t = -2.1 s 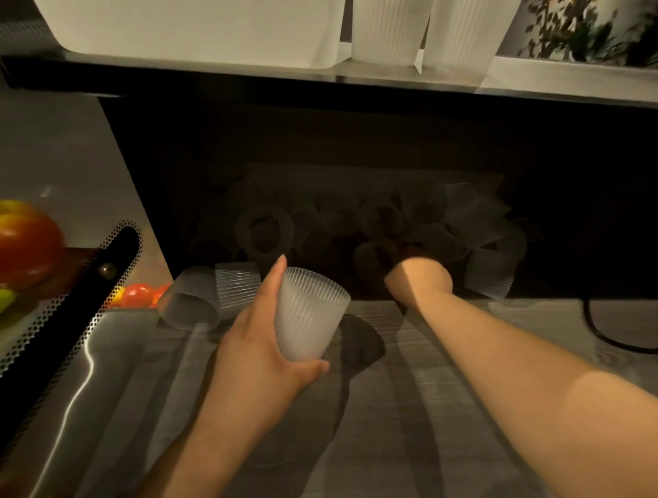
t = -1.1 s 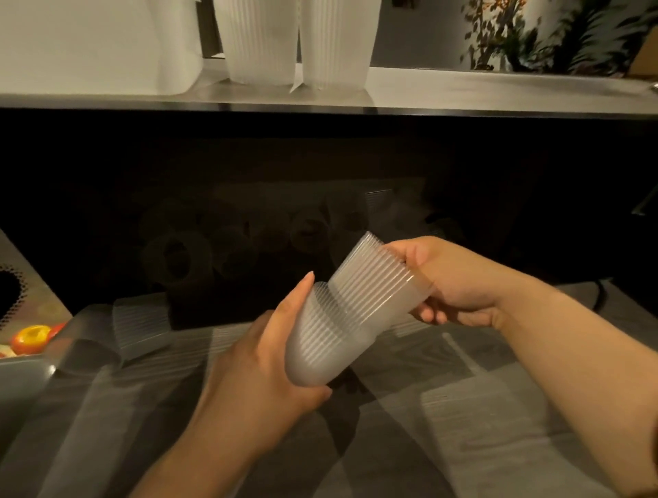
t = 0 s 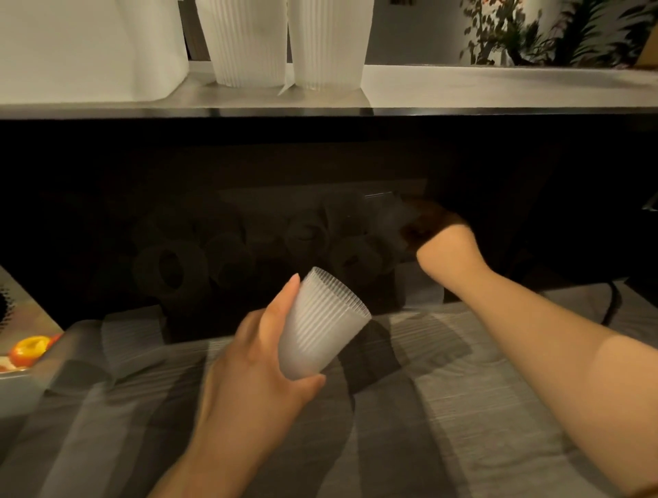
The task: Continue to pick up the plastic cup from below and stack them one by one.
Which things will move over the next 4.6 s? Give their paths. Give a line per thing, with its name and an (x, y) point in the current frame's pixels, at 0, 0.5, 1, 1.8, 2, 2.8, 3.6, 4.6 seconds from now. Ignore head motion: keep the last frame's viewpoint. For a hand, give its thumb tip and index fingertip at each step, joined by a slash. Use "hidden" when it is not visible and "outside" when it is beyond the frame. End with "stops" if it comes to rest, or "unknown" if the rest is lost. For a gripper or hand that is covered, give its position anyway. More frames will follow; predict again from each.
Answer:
stack of ribbed plastic cups: (319, 323) (327, 341) (322, 323) (346, 319) (343, 316) (303, 322) (279, 391) (248, 357)
clear ribbed plastic cup: (396, 226) (353, 283) hidden hidden hidden hidden hidden hidden
clear ribbed plastic cup: (418, 285) (418, 285) (418, 285) (386, 268) (360, 289) hidden hidden hidden
clear ribbed plastic cup: hidden hidden hidden hidden hidden (428, 261) (369, 339) hidden
left hand: (334, 374)/(295, 272) (348, 400)/(306, 282) (343, 378)/(291, 273) (352, 372)/(317, 265) (348, 371)/(316, 268) (308, 371)/(274, 273) (273, 455)/(251, 321) (262, 433)/(205, 308)
right hand: (408, 236)/(404, 199) (383, 276)/(357, 243) (403, 260)/(414, 240) (419, 267)/(398, 224) (387, 304)/(356, 271) (428, 253)/(436, 248) (372, 301)/(351, 287) (361, 282)/(349, 246)

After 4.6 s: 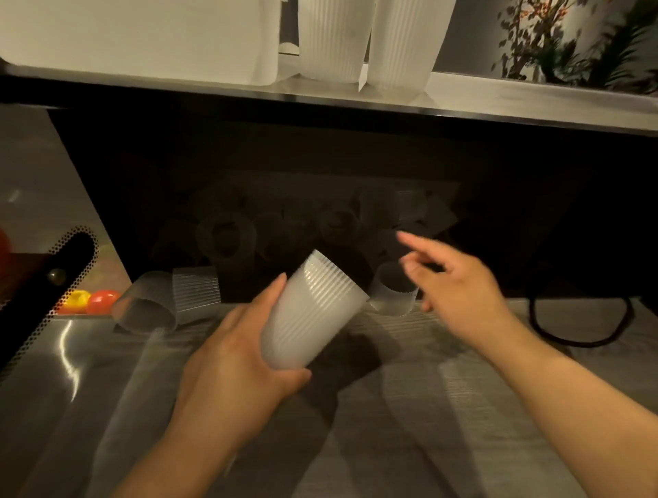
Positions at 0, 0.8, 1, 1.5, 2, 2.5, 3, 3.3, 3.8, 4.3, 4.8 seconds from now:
stack of ribbed plastic cups: (309, 311) (338, 326) (352, 323) (319, 301) (318, 307) (341, 302) (331, 308) (327, 304) (307, 291) (307, 302) (264, 315)
clear ribbed plastic cup: (394, 289) (413, 298) (397, 306) hidden hidden hidden hidden hidden hidden hidden hidden
clear ribbed plastic cup: hidden hidden hidden (391, 257) (398, 248) (414, 257) (386, 259) (362, 267) hidden hidden hidden
clear ribbed plastic cup: hidden hidden hidden hidden hidden hidden hidden (413, 240) (408, 246) (411, 248) (351, 249)
left hand: (314, 377)/(280, 265) (316, 377)/(326, 278) (330, 375)/(335, 273) (299, 354)/(291, 259) (298, 358)/(293, 262) (327, 362)/(314, 250) (320, 376)/(305, 262) (320, 371)/(302, 263) (298, 349)/(277, 253) (293, 359)/(280, 261) (258, 400)/(238, 275)
right hand: (406, 262)/(399, 229) (415, 312)/(391, 271) (376, 260)/(343, 253) (384, 249)/(384, 252) (409, 245)/(416, 238) (415, 268)/(423, 213) (412, 260)/(406, 220) (386, 282)/(371, 244) (408, 265)/(422, 259) (425, 252)/(427, 237) (342, 252)/(327, 227)

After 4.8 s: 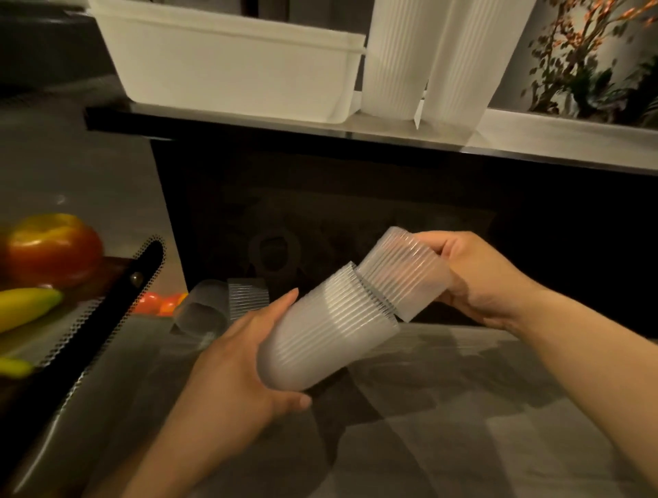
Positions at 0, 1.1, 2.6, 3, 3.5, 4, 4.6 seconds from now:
stack of ribbed plastic cups: (325, 330) (138, 320) (290, 356) (278, 350) (289, 358) (266, 332) (215, 329)
clear ribbed plastic cup: (249, 299) hidden (336, 304) hidden hidden hidden hidden
clear ribbed plastic cup: (202, 310) (202, 310) (202, 310) (438, 390) (365, 291) (315, 278) hidden
left hand: (314, 409)/(307, 291) (194, 388)/(46, 291) (271, 431)/(250, 315) (262, 424)/(242, 307) (273, 442)/(267, 324) (273, 407)/(229, 309) (223, 401)/(163, 304)
right hand: (397, 276)/(382, 251) (220, 326)/(231, 289) (317, 282)/(303, 280) (436, 380)/(430, 379) (357, 296)/(344, 290) (300, 240)/(282, 270) (325, 250)/(319, 257)

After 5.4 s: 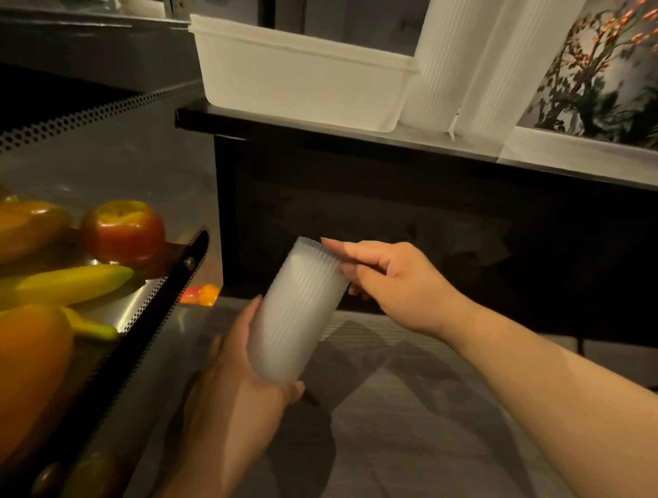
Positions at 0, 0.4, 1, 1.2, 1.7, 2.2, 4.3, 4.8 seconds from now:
stack of ribbed plastic cups: (296, 311) (258, 301) (262, 307) (275, 315) (317, 335) (312, 340) (241, 287) (236, 282)
clear ribbed plastic cup: hidden hidden (372, 246) (386, 241) (388, 264) (375, 277) hidden hidden
left hand: (312, 387)/(263, 285) (272, 366)/(209, 282) (273, 371)/(215, 285) (279, 383)/(233, 290) (310, 408)/(282, 300) (303, 416)/(273, 309) (267, 354)/(196, 279) (256, 342)/(207, 281)
right hand: (346, 261)/(319, 237) (357, 272)/(352, 275) (366, 246)/(355, 243) (396, 229)/(390, 242) (377, 274)/(368, 280) (363, 292)/(349, 298) (291, 233)/(302, 238) unknown

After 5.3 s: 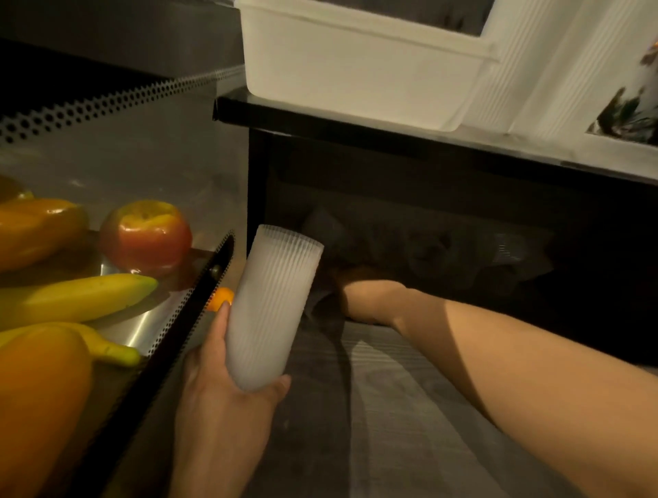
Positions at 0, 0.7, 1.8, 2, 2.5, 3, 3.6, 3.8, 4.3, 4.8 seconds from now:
stack of ribbed plastic cups: (271, 306) (363, 331) (412, 275) (408, 270) (405, 277) (439, 323) (441, 349) (434, 354) (437, 357) (430, 345)
clear ribbed plastic cup: (327, 303) (455, 259) hidden hidden hidden hidden hidden hidden hidden hidden
clear ribbed plastic cup: hidden hidden hidden hidden (470, 254) (525, 273) (555, 280) (539, 297) (555, 275) (506, 293)
clear ribbed plastic cup: hidden hidden hidden hidden hidden (557, 291) (614, 304) (600, 298) (634, 309) (574, 333)
left hand: (293, 380)/(237, 301) (360, 415)/(329, 298) (400, 335)/(377, 256) (397, 327)/(366, 260) (395, 331)/(365, 263) (417, 393)/(418, 293) (418, 431)/(414, 315) (410, 434)/(407, 322) (418, 439)/(410, 325) (413, 431)/(405, 323)
right hand: (333, 292)/(332, 281) (438, 260)/(434, 276) (520, 255)/(521, 249) (488, 238)/(515, 216) (456, 262)/(467, 231) (543, 261)/(539, 264) (586, 256)/(561, 267) (553, 269)/(535, 281) (588, 275)/(564, 269) (518, 322)/(505, 326)

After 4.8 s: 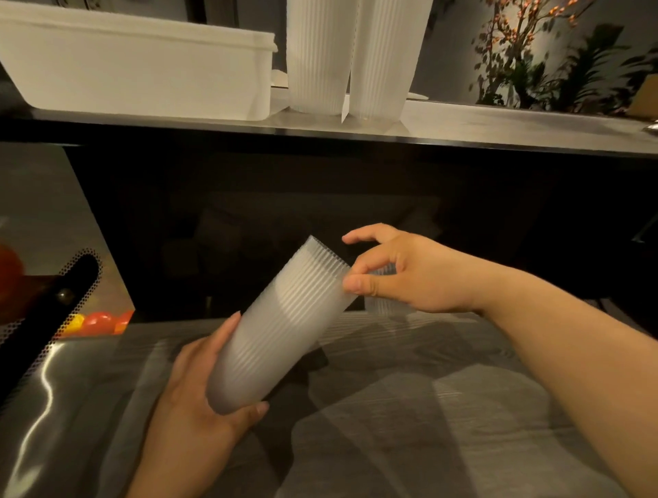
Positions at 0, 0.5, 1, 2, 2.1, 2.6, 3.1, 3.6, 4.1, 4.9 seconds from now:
stack of ribbed plastic cups: (280, 325) (279, 326) (296, 330) (281, 308) (276, 306) (232, 283) (264, 292) (272, 296) (254, 287) (288, 300)
clear ribbed plastic cup: (385, 289) (388, 249) (368, 262) (327, 248) (318, 247) hidden hidden hidden hidden hidden
clear ribbed plastic cup: hidden hidden hidden hidden hidden (354, 285) (363, 236) (324, 227) hidden hidden
clear ribbed plastic cup: hidden hidden hidden hidden hidden (318, 260) (324, 258) (330, 256) (337, 253) (379, 215)
left hand: (275, 408)/(240, 310) (267, 407)/(243, 312) (278, 411)/(264, 317) (278, 394)/(242, 309) (275, 392)/(240, 309) (255, 353)/(186, 291) (265, 362)/(207, 293) (266, 369)/(223, 302) (270, 366)/(210, 310) (277, 380)/(238, 309)
right hand: (336, 288)/(333, 294) (412, 202)/(388, 221) (349, 219)/(336, 239) (309, 219)/(293, 232) (299, 223)/(291, 242) (354, 302)/(361, 297) (381, 214)/(362, 225) (326, 233)/(316, 244) (314, 260)/(331, 242) (371, 219)/(364, 221)

